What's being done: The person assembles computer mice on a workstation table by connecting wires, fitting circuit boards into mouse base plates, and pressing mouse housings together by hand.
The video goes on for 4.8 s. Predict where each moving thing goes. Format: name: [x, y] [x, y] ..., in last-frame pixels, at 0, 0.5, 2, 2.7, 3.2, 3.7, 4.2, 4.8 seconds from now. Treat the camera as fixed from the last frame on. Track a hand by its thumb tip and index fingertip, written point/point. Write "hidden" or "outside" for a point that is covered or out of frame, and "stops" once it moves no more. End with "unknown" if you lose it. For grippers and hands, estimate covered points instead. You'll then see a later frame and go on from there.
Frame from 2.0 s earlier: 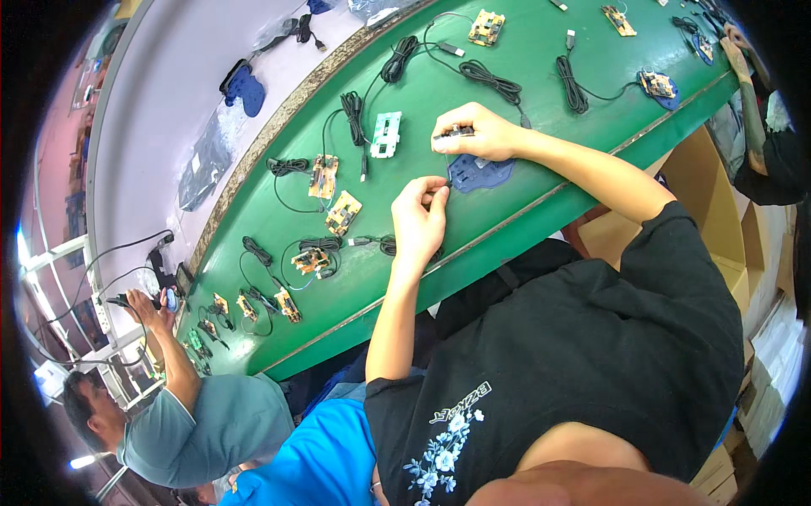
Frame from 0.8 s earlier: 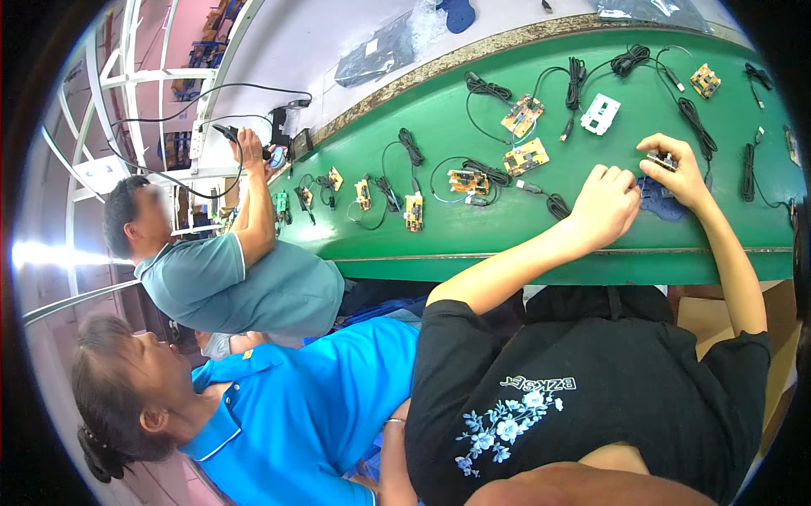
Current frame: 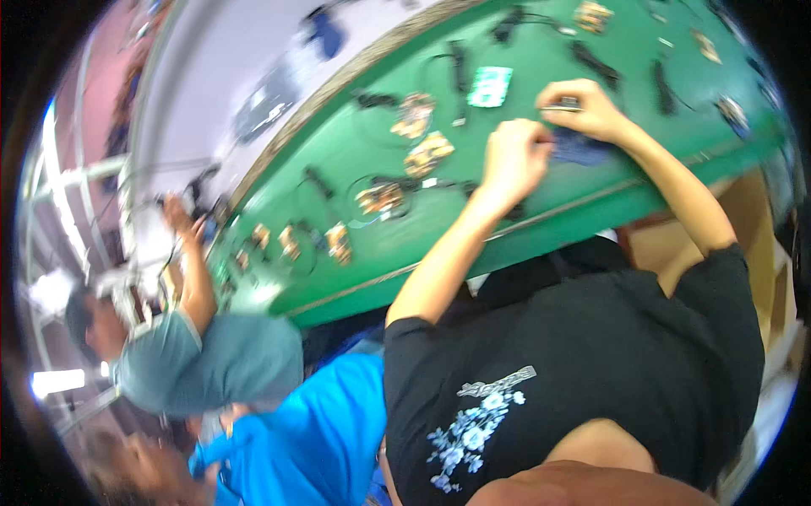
circuit board with USB cable: [564, 104] [563, 115] [572, 114] [550, 109] [567, 138] [564, 137] [569, 134] [578, 137]
left hand: [549, 147]/[544, 140] [540, 154]/[546, 143] [542, 159]/[548, 147] [541, 153]/[548, 134] [542, 158]/[549, 136] [554, 165]/[548, 130] stops
right hand: [546, 117]/[544, 108] [557, 122]/[557, 115] [567, 126]/[561, 121] [538, 119]/[542, 114] [578, 160]/[569, 145] [569, 163]/[561, 144] [588, 158]/[578, 137] [594, 159]/[582, 134]

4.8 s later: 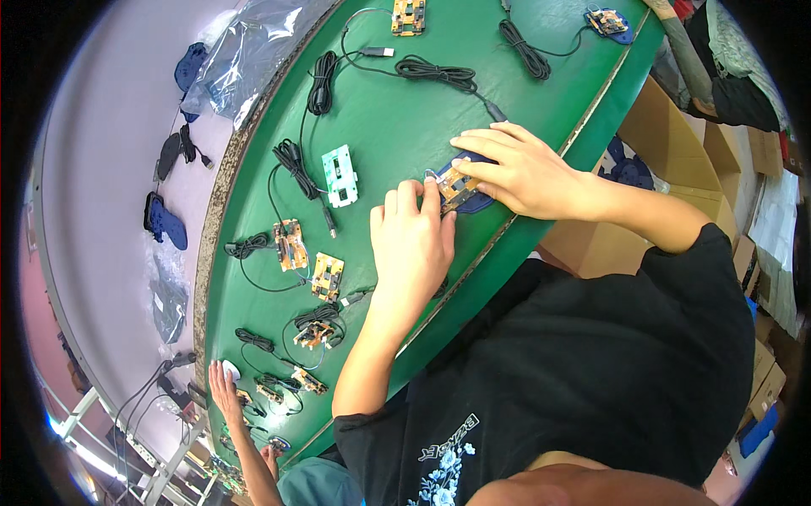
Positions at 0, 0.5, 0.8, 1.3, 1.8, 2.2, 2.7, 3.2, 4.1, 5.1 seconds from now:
circuit board with USB cable: [459, 185] [462, 190] [462, 185] [460, 184] [464, 183] [572, 100] [605, 98] stops
blue mouse base plate: [469, 186] [473, 190] [476, 187] [476, 186] [475, 186] [577, 106] [613, 109] stops
blue mouse base plate: [172, 229] [172, 229] [172, 229] [172, 229] [172, 229] [172, 229] [172, 229] [207, 257] hidden [393, 273]
left hand: [447, 218]/[431, 183] [453, 224]/[437, 190] [455, 220]/[436, 187] [458, 214]/[435, 183] [458, 206]/[433, 176] [420, 275]/[399, 254] [425, 266]/[410, 251] [415, 281]/[403, 277] [456, 298]/[435, 261] [398, 284]/[368, 260]
right hand: [485, 183]/[461, 166] [494, 187]/[468, 165] [485, 183]/[471, 171] [481, 177]/[472, 157] [470, 192]/[458, 154] [555, 96]/[554, 81] [192, 214]/[183, 197] [209, 244]/[201, 234] [192, 196]/[185, 195] [436, 232]/[437, 221]

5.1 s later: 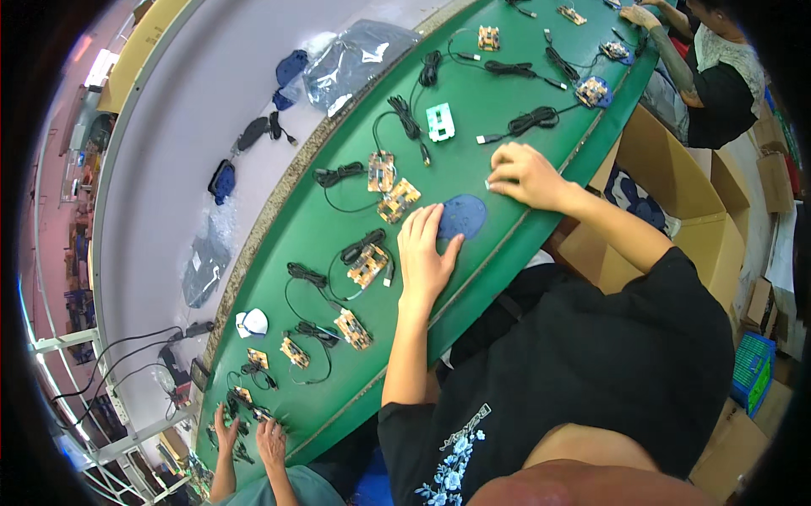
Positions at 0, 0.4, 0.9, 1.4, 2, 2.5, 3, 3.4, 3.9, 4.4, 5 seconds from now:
blue mouse base plate: [459, 219] [460, 220] [459, 224] [463, 215] [464, 211] [464, 211] [464, 211] [464, 211] [461, 211] [458, 217] [484, 230]
circuit board with USB cable: [440, 121] [440, 121] [440, 121] [394, 70] [268, 273] [486, 223] [493, 234] [458, 184] [455, 180] [446, 188] [454, 203]
small clear plastic lens: [489, 183] [459, 217] [455, 217] [461, 210] [461, 210] [461, 210] [461, 210] [461, 210] [460, 209] hidden hidden
left hand: [459, 238]/[439, 206] [470, 235]/[441, 207] [469, 234]/[441, 210] [464, 231]/[441, 207] [333, 289]/[310, 251] [448, 292]/[460, 284] [450, 256]/[448, 245] [435, 233]/[429, 229] [427, 221]/[425, 214] [417, 240]/[426, 214] [457, 257]/[448, 234]
right hand: [495, 189]/[496, 180] [463, 220]/[464, 214] [460, 218]/[459, 209] [397, 77]/[392, 72] [293, 288]/[273, 236] [484, 268]/[486, 243] [489, 262]/[476, 238] [444, 198]/[442, 186] [441, 194]/[439, 182] [434, 200]/[431, 189] [446, 220]/[443, 205]

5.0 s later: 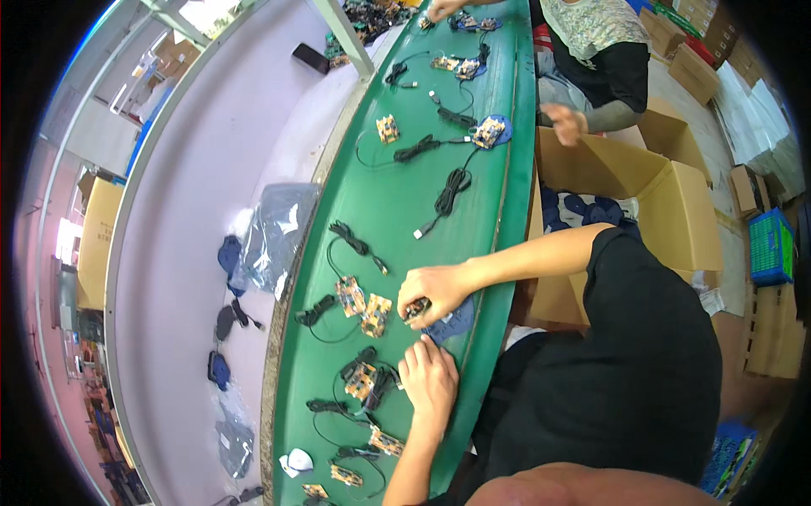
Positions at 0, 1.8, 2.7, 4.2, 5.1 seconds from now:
blue mouse base plate: [450, 320] [459, 311] [461, 306] stops
circuit board with USB cable: [417, 309] [446, 314] [453, 306] stops
left hand: [440, 350]/[424, 335] [435, 326]/[433, 304] [452, 328]/[434, 308] [455, 329]/[437, 309] [454, 327]/[438, 318]
right hand: [415, 327]/[408, 315] [467, 318]/[452, 311] [470, 301]/[455, 290] [467, 301]/[463, 292] [474, 297]/[463, 289]

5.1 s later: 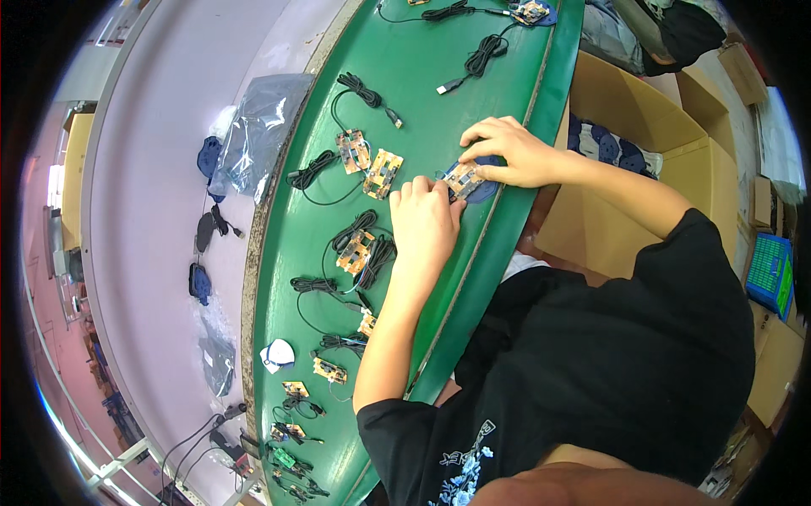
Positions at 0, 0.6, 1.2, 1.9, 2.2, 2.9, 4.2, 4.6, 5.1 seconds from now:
blue mouse base plate: [473, 182] [471, 176] [477, 182] [473, 173] [472, 113] stops
circuit board with USB cable: [463, 178] [462, 176] [467, 179] [465, 175] [460, 115] stops
bunch of blue base plates: hidden hidden hidden hidden hidden hidden hidden [679, 113] [229, 229]
left hand: [458, 204]/[442, 192] [459, 205]/[446, 193] [465, 202]/[449, 192] [467, 183]/[445, 159] [490, 241]/[476, 214] [478, 263]/[465, 232] [502, 230]/[486, 203] [520, 214]/[509, 200] [512, 241]/[505, 216]
right hand: [482, 175]/[471, 165] [484, 177]/[468, 170] [478, 170]/[475, 159] [485, 168]/[471, 145] [571, 90]/[572, 78] [537, 195]/[550, 185] [581, 179]/[583, 151] [642, 133]/[640, 106] [242, 256]/[207, 243]

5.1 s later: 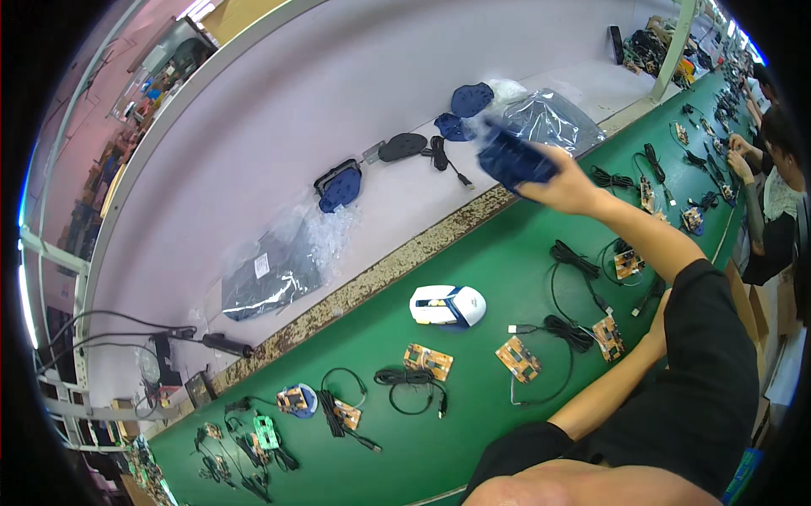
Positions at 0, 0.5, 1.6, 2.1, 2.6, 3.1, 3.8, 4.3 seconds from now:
bunch of blue base plates: [516, 162] [380, 213] [367, 212] stops
blue mouse base plate: hidden hidden [474, 280] [548, 416] [544, 412] [532, 397] [551, 386] [558, 380]
small clear plastic lens: hidden hidden hidden hidden hidden [398, 374] [590, 313] [554, 378]
left hand: [679, 312]/[676, 295] [674, 330]/[672, 311] [681, 324]/[677, 320] [564, 430]/[521, 409] [535, 412]/[530, 399] [521, 398]/[524, 382] [554, 398]/[541, 370] [566, 391]/[546, 366]
right hand: [499, 194]/[481, 152] [428, 222]/[385, 195] [516, 299]/[499, 273] [540, 427]/[546, 414] [315, 321]/[317, 313] [403, 376]/[403, 363] [594, 323]/[596, 317] [558, 381]/[560, 375]

